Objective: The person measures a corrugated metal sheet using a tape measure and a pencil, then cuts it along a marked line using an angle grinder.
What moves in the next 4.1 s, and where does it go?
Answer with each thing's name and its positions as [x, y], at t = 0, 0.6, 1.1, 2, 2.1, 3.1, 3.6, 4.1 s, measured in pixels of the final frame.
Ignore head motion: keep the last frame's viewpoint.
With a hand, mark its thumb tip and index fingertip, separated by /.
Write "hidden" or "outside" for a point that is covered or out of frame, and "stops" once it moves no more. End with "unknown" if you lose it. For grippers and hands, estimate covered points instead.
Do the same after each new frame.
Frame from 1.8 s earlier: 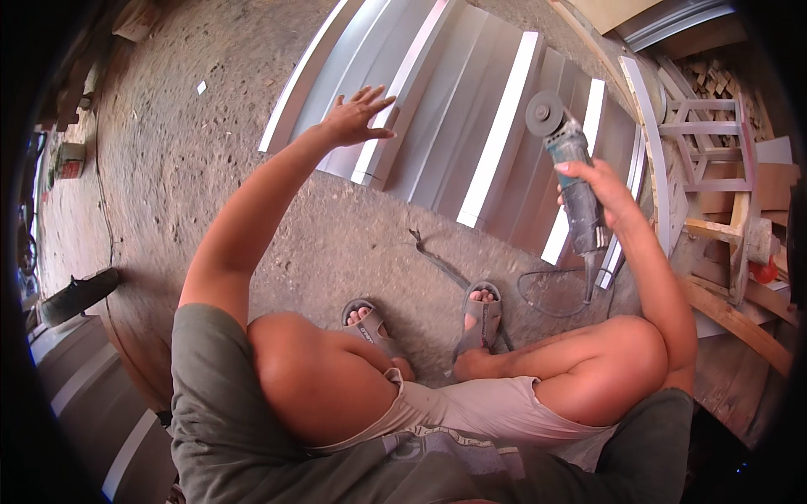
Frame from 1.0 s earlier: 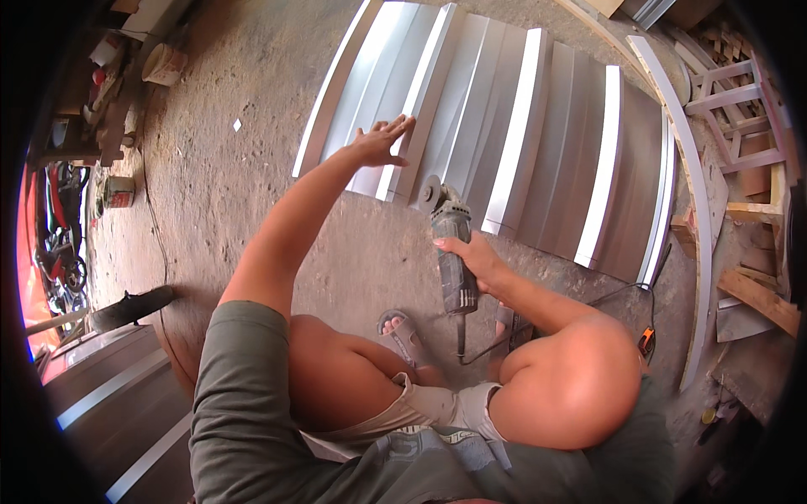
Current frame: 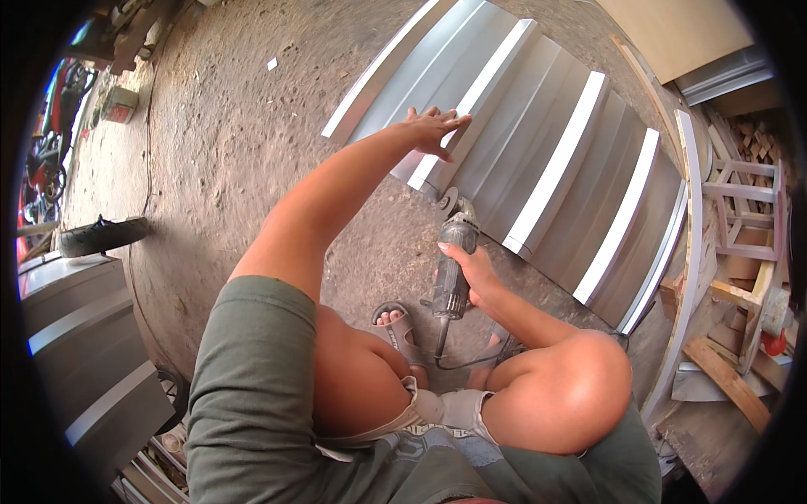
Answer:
angle grinder: [455, 255] [456, 254] [456, 254] [453, 251] [454, 251] [539, 212] [597, 182] [581, 126]
corrugated metal sheet: [536, 151] [536, 151] [536, 151] [536, 151] [536, 151] [536, 151] [536, 151] [506, 128]
right hand: [440, 246]/[444, 248] [444, 244]/[449, 248] [442, 245]/[446, 248] [440, 237]/[441, 247] [440, 237]/[442, 246] [540, 197]/[530, 202] [603, 156]/[589, 158] [579, 123]/[581, 129]

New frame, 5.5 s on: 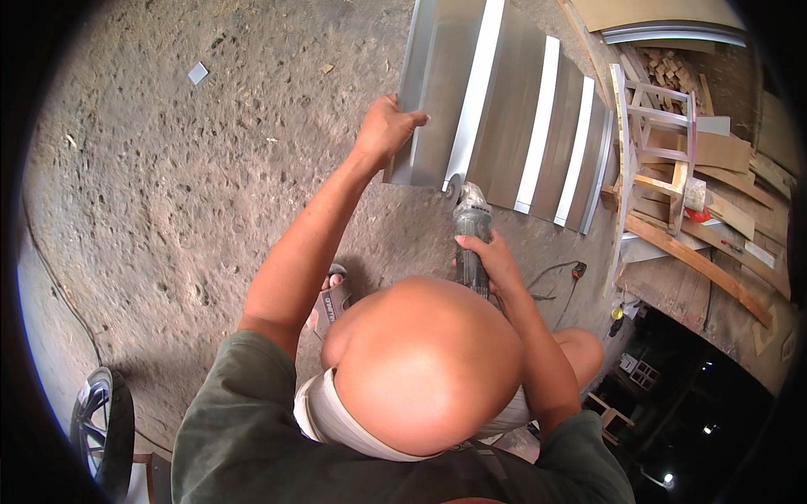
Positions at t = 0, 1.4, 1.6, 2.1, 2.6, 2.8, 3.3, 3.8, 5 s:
angle grinder: [472, 234] [474, 236] [474, 236] [472, 234] [468, 232] [468, 231] [468, 225] [468, 222] [477, 219]
left hand: [428, 117]/[419, 113] [466, 119]/[455, 118] [468, 121]/[457, 119] [466, 123]/[462, 120] [466, 122]/[460, 121] [466, 121]/[460, 121] [465, 119]/[460, 117] [463, 118]/[458, 117] [443, 123]/[443, 117]

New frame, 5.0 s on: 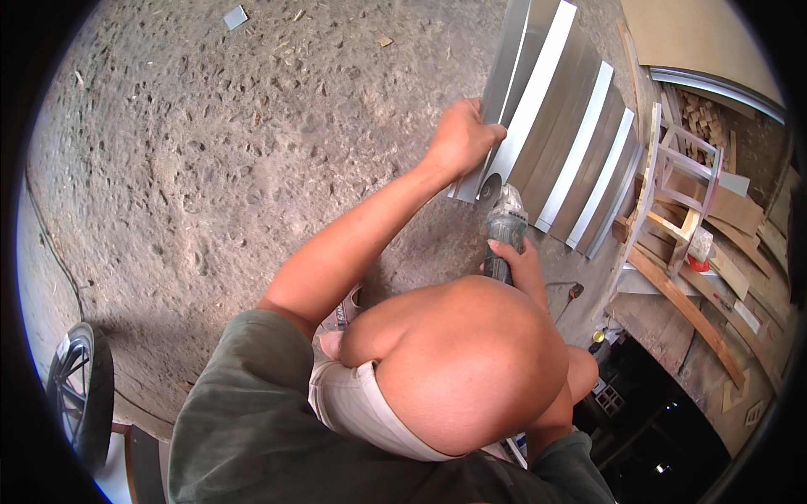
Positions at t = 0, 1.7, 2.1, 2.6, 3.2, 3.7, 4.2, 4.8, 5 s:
angle grinder: [506, 233] [511, 256] [515, 322] [485, 324] [488, 315] [488, 313] [486, 313] [526, 321] [583, 322]
corrugated metal sheet: [561, 129] [551, 133] [532, 177] [530, 186] [528, 180] [530, 178] [529, 175] [525, 169] [520, 169]
left hand: [502, 133]/[501, 125] [458, 151]/[451, 143] [419, 226]/[411, 202] [404, 233]/[399, 212] [402, 234]/[401, 212] [405, 234]/[405, 215] [404, 233]/[403, 212] [395, 223]/[392, 203] [391, 233]/[386, 214]
right hand: [493, 242]/[500, 235] [497, 272]/[510, 257] [505, 322]/[516, 312] [477, 324]/[487, 314] [479, 318]/[487, 304] [479, 315]/[484, 302] [476, 315]/[481, 301] [521, 325]/[523, 308] [576, 324]/[584, 303]

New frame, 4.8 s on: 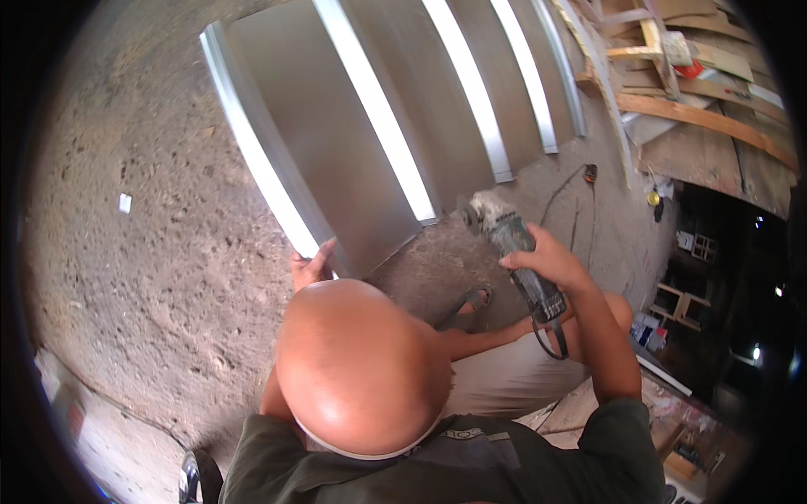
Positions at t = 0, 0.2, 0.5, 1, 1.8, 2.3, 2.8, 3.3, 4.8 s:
angle grinder: [516, 249] [582, 213] [605, 210] [534, 232] [536, 226] stops
corrugated metal sheet: [410, 111] [412, 113] [425, 122] [428, 122] [430, 129] [430, 131] [429, 128] stops
left hand: [331, 243]/[319, 230] [337, 252]/[327, 239] [345, 277]/[335, 261] [339, 267]/[330, 247] stops
right hand: [506, 260]/[510, 236] [569, 221]/[573, 190] [595, 216]/[604, 190] [525, 239]/[534, 224] [526, 231]/[535, 218] stops

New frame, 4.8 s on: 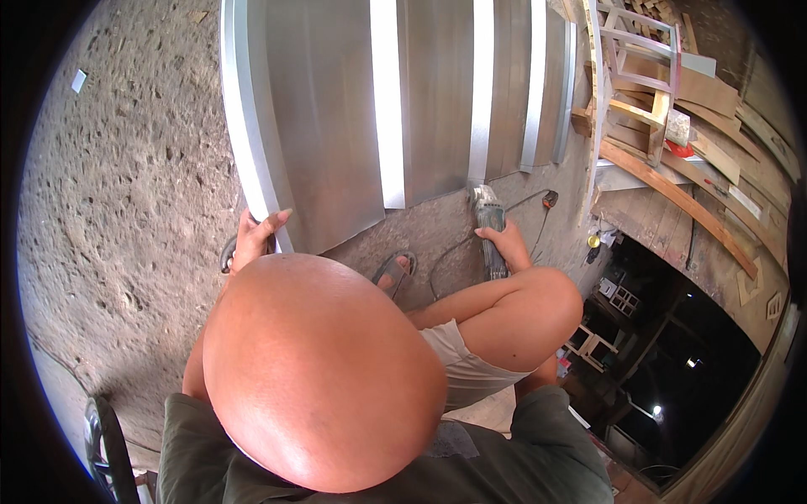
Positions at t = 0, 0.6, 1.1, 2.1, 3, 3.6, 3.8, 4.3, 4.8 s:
angle grinder: [490, 227] [518, 237] [530, 241] [478, 215] [474, 212] [475, 211] [475, 212] [479, 212] [497, 250]
corrugated metal sheet: [426, 96] [399, 67] [402, 54] stops
left hand: [283, 214]/[281, 196] [191, 134]/[192, 119] [171, 65]/[149, 40] [413, 153]/[442, 129] unknown
right hand: [479, 232]/[489, 223] [511, 244]/[514, 234] [536, 238]/[522, 232] [474, 209]/[469, 202] [469, 206]/[464, 197] [469, 207]/[462, 198] [468, 209]/[462, 201] [474, 207]/[469, 202] [494, 252]/[487, 249]

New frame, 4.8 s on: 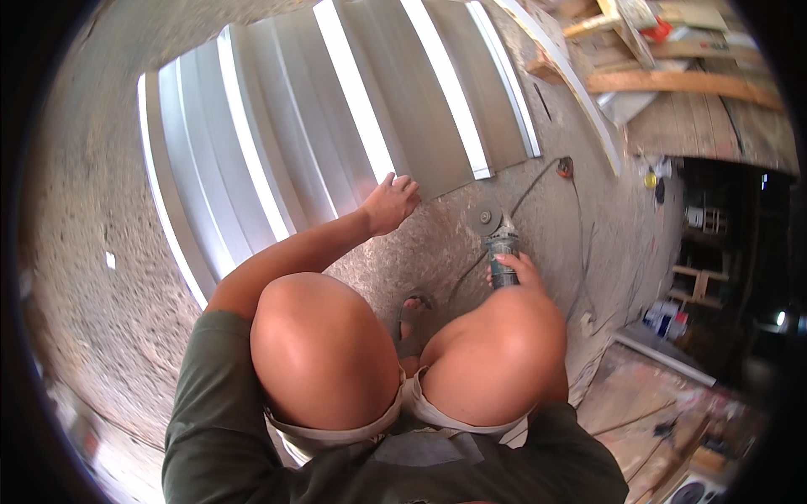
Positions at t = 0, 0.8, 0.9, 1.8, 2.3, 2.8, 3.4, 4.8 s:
angle grinder: [503, 253] [511, 264] [514, 267] [508, 214] stops
left hand: [400, 210]/[407, 197] [393, 208]/[392, 200] [405, 206]/[402, 196] [404, 183]/[411, 138] [407, 180]/[414, 135] unknown
right hand: [498, 257]/[496, 256] [512, 267]/[507, 266] [511, 267]/[505, 266] [497, 214]/[500, 208] stops

